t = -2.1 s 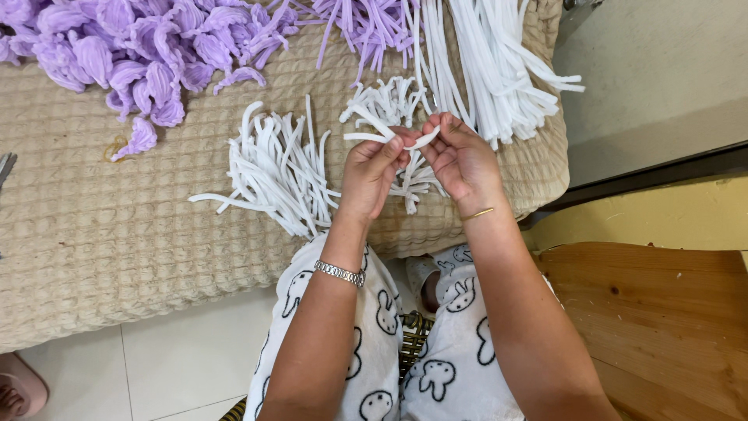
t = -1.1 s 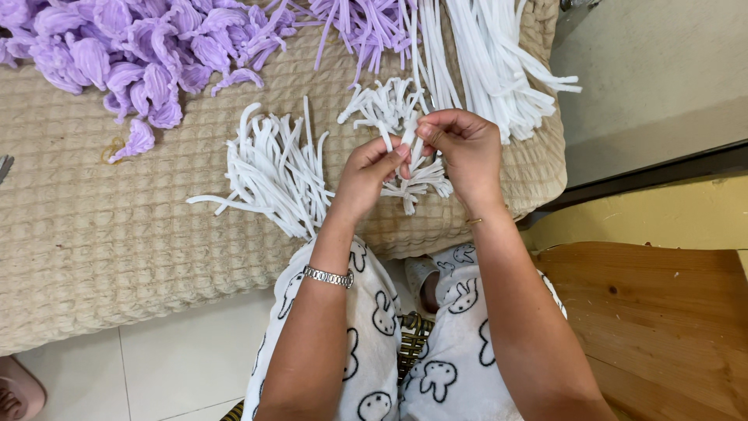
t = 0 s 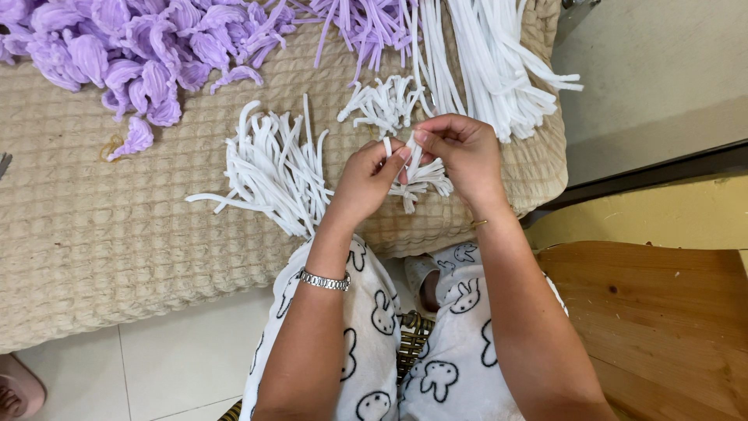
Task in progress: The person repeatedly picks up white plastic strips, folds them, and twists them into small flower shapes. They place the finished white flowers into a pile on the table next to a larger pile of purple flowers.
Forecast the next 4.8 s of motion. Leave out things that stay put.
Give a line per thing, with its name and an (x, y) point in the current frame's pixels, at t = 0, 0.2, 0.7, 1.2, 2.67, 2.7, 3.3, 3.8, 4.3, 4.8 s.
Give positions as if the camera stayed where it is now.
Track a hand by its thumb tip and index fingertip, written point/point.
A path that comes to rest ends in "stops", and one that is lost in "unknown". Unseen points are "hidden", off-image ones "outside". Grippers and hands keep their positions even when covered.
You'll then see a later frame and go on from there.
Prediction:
white pipe cleaner bundle: (408, 157) (406, 159) (406, 161) (405, 168) (442, 135) (442, 135) (384, 132) (375, 134) (381, 132) (381, 142)
left hand: (408, 150)/(413, 166) (406, 153)/(409, 169) (406, 157)/(407, 172) (404, 165)/(411, 177) (433, 158)/(433, 149) (434, 159)/(435, 150) (361, 124)/(373, 129) (338, 118)/(345, 123) (341, 117)/(342, 126) (360, 120)/(364, 126)
right hand: (415, 134)/(418, 125) (407, 142)/(410, 131) (409, 145)/(412, 130) (401, 149)/(405, 139) (466, 108)/(459, 109) (467, 108)/(461, 109) (408, 126)/(401, 129) (396, 126)/(389, 129) (430, 116)/(414, 108) (393, 150)/(400, 162)

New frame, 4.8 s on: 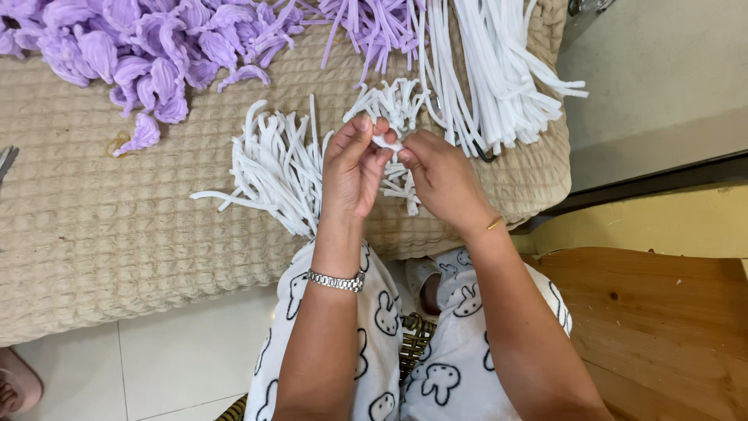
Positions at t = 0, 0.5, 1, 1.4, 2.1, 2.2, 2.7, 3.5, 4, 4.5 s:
white pipe cleaner bundle: (387, 143) (413, 150) (441, 159) (442, 155) (453, 167) (449, 168) (446, 169) (430, 152) (421, 143) (450, 193)
left hand: (367, 120)/(371, 127) (411, 157)/(411, 129) (437, 169)/(431, 161) (445, 170)/(430, 157) (445, 177)/(436, 193) (442, 175)/(437, 201) (441, 184)/(426, 194) (410, 166)/(414, 188) (404, 155)/(409, 177) (427, 180)/(423, 208)
right hand: (399, 151)/(406, 163) (432, 153)/(427, 166) (458, 149)/(455, 161) (461, 144)/(457, 160) (466, 148)/(468, 167) (462, 150)/(461, 169) (460, 153)/(460, 174) (463, 138)/(459, 125) (442, 150)/(451, 147) (436, 185)/(437, 178)

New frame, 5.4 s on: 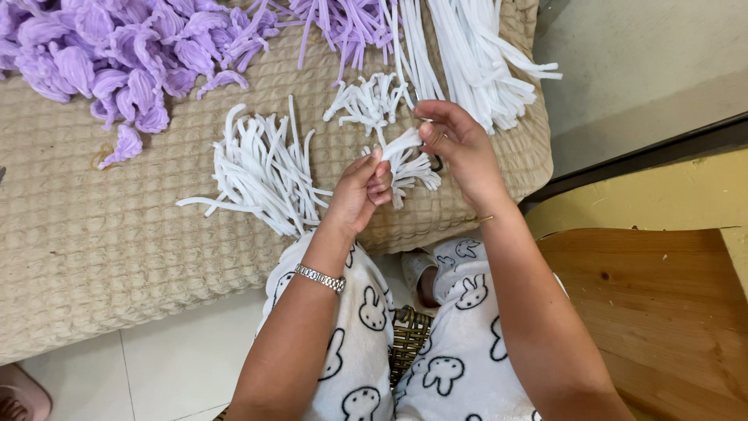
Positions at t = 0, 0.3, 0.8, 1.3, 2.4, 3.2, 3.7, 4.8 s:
white pipe cleaner bundle: (397, 145) (389, 137) (396, 137) (384, 125) (416, 155) (411, 170) (435, 180) (383, 136)
left hand: (381, 147)/(381, 175) (369, 141)/(373, 169) (378, 142)/(386, 167) (362, 135)/(373, 162) (410, 163)/(404, 153) (406, 165)/(398, 175) (414, 185)/(417, 191) (352, 139)/(368, 160)
right hand: (412, 131)/(418, 109) (412, 140)/(406, 148) (388, 157)/(390, 178) (504, 113)/(532, 71) (413, 155)/(416, 159) (412, 172)/(409, 164) (420, 158)/(421, 152) (427, 129)/(420, 130)

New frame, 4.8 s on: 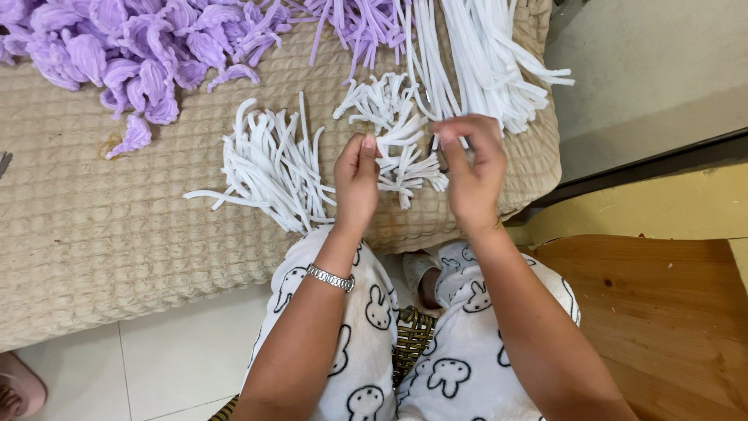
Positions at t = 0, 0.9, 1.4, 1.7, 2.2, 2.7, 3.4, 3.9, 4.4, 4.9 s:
white pipe cleaner bundle: (395, 136) (380, 151) (382, 162) (372, 150) (390, 170) (384, 162) (375, 157) stops
left hand: (364, 137)/(378, 159) (404, 145)/(398, 185) (405, 161)/(408, 172) (391, 142)/(394, 151) (407, 184)/(411, 187) (397, 159)/(399, 169) (386, 159)/(388, 169) stops
right hand: (441, 130)/(434, 130) (404, 164)/(409, 162) (407, 154)/(411, 156) (393, 162)/(393, 173) (422, 148)/(423, 150) (411, 158)/(407, 155) (395, 167)/(392, 171) (391, 174)/(395, 172) (413, 156)/(402, 157) (393, 162)/(396, 162)

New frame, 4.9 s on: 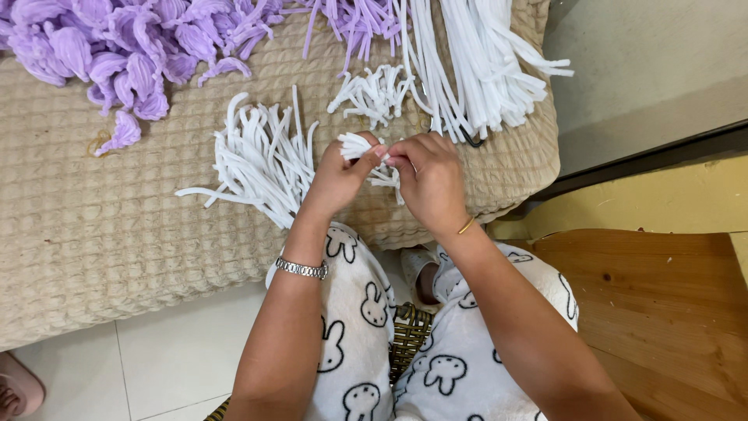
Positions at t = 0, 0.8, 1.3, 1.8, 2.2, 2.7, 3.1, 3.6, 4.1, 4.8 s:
white pipe cleaner bundle: (365, 149) (400, 167) (420, 165) (420, 165) (420, 165) (420, 165) (420, 165) hidden hidden hidden
white pipe cleaner: hidden hidden (296, 165) (299, 162) (293, 159) (291, 157) (286, 159) (369, 165) (370, 162) (347, 179)
white pipe cleaner: (298, 123) (298, 123) (279, 118) (269, 109) (262, 113) (285, 119) (304, 127) (304, 127) (289, 124) (292, 117)
left hand: (384, 149)/(382, 161) (306, 155)/(301, 154) (301, 161)/(291, 158) (292, 153)/(289, 155) (294, 153)/(290, 155) (280, 138)/(279, 166) (276, 136)/(275, 164) (374, 163)/(372, 164) (304, 148)/(292, 140) (307, 156)/(299, 143)
right hand: (388, 156)/(391, 157) (406, 183)/(406, 158) (371, 182)/(366, 170) (322, 188)/(325, 183) (330, 161)/(328, 160) (524, 117)/(547, 128) (550, 80)/(523, 104) (359, 134)/(357, 135) (368, 138)/(363, 117) (333, 150)/(329, 132)

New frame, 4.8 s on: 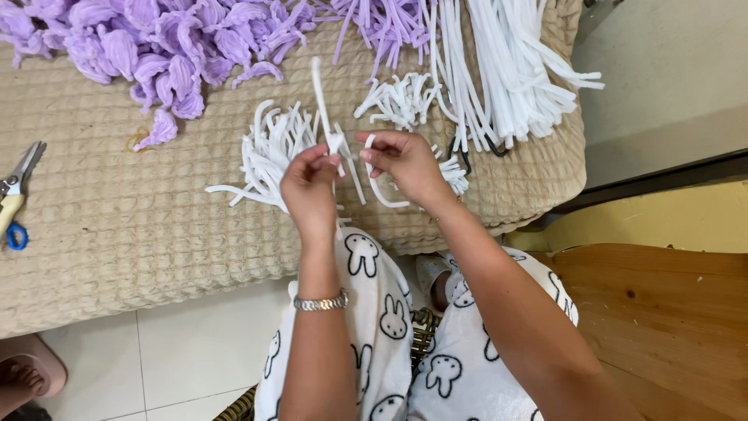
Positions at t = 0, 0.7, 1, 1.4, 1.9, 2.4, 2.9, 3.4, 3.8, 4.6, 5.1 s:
white pipe cleaner: (373, 182) (373, 170) (385, 176) (382, 176) (385, 170) (385, 176) (378, 169) (400, 172) (398, 204) (383, 184) (373, 184)
white pipe cleaner: (325, 120) (338, 107) (333, 99) (354, 107) (340, 99) (386, 104) (389, 170) (358, 160) (355, 165) (368, 179) (367, 182)
left hand: (335, 159)/(327, 146) (366, 148)/(361, 144) (365, 143)/(358, 139) (377, 145)/(372, 139) (366, 133)/(366, 126) (376, 138)/(375, 123) (348, 128)/(347, 119) (352, 122)/(347, 116) (362, 124)/(359, 121) (388, 137)/(382, 133) (387, 146)/(386, 136)
right hand: (361, 154)/(358, 137) (381, 132)/(381, 128) (375, 144)/(375, 130) (381, 136)/(380, 129) (381, 133)/(379, 124) (375, 139)/(386, 115) (384, 132)/(389, 112) (385, 138)/(380, 125) (361, 165)/(360, 161) (394, 129)/(394, 119) (389, 137)/(391, 126)

